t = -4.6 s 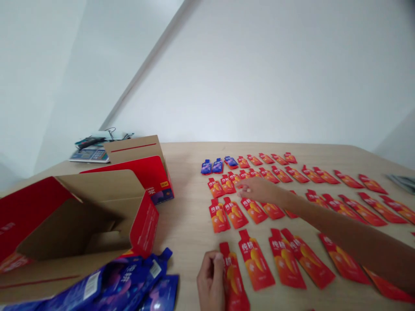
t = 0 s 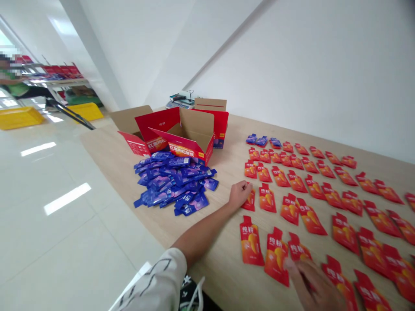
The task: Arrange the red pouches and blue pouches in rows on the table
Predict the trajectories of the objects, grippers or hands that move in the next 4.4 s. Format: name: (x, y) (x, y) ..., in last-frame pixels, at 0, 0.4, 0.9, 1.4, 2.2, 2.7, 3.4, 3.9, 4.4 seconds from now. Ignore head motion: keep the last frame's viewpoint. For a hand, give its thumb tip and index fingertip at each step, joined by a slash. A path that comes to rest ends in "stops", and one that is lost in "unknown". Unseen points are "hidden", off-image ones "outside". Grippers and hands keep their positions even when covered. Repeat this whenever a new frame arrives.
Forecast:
blue pouch: (193, 205) (193, 205) (190, 209) (188, 213) (191, 210) (188, 212) (194, 212) (223, 214) (259, 203)
right hand: (291, 272)/(289, 270) (208, 206)/(202, 206) (193, 219)/(190, 205) (196, 220)/(192, 211) (194, 224)/(197, 201) (192, 222)/(190, 203) (199, 207)/(194, 209) (236, 211)/(231, 209) (270, 219)/(275, 209)

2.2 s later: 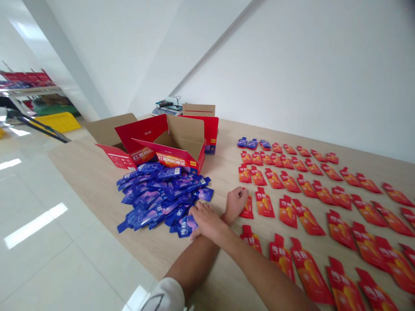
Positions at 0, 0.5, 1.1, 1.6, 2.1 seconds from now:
blue pouch: (186, 225) (183, 229) (192, 230) (229, 231) (264, 213)
right hand: (191, 242)/(192, 215) (188, 240)/(185, 218) (196, 223)/(190, 226) (236, 225)/(231, 223) (275, 231)/(277, 218)

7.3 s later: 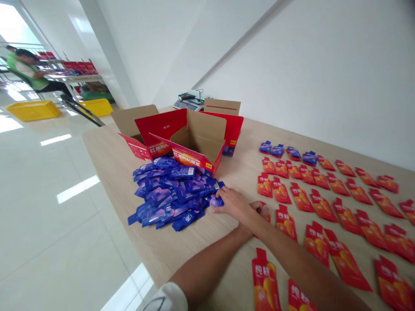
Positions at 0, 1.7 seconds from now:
blue pouch: (217, 201) (282, 211)
right hand: (215, 209)/(218, 198) (303, 222)/(287, 210)

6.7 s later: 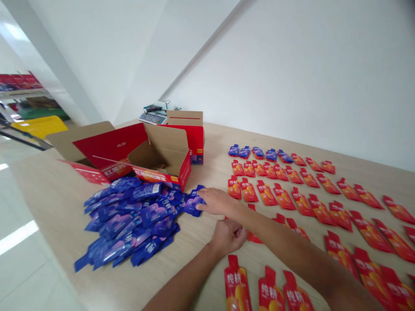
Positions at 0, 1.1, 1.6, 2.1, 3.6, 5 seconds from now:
blue pouch: (193, 204) (195, 205) (193, 200) (242, 198) (324, 156) (297, 156)
left hand: (244, 231)/(239, 239) (244, 233)/(240, 236) (242, 227)/(236, 235) (222, 209)/(232, 209) (226, 207)/(231, 209) unknown
right hand: (197, 207)/(196, 197) (195, 202)/(201, 187) (194, 191)/(196, 191) (244, 181)/(241, 183) (323, 159)/(325, 164) (301, 155)/(300, 160)

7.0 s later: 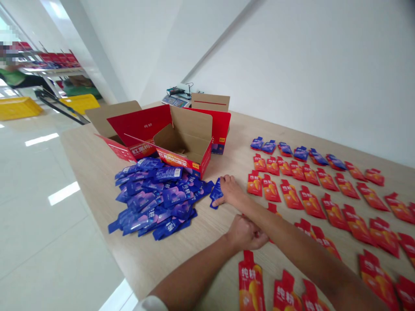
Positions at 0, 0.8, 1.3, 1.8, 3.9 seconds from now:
blue pouch: (217, 192) (243, 183) (239, 204) hidden hidden
left hand: (266, 234)/(259, 237) (249, 207)/(253, 218) (238, 195)/(241, 203) (240, 196)/(245, 209) unknown
right hand: (213, 205)/(220, 181) (243, 186)/(244, 186) (245, 221)/(244, 212) unknown

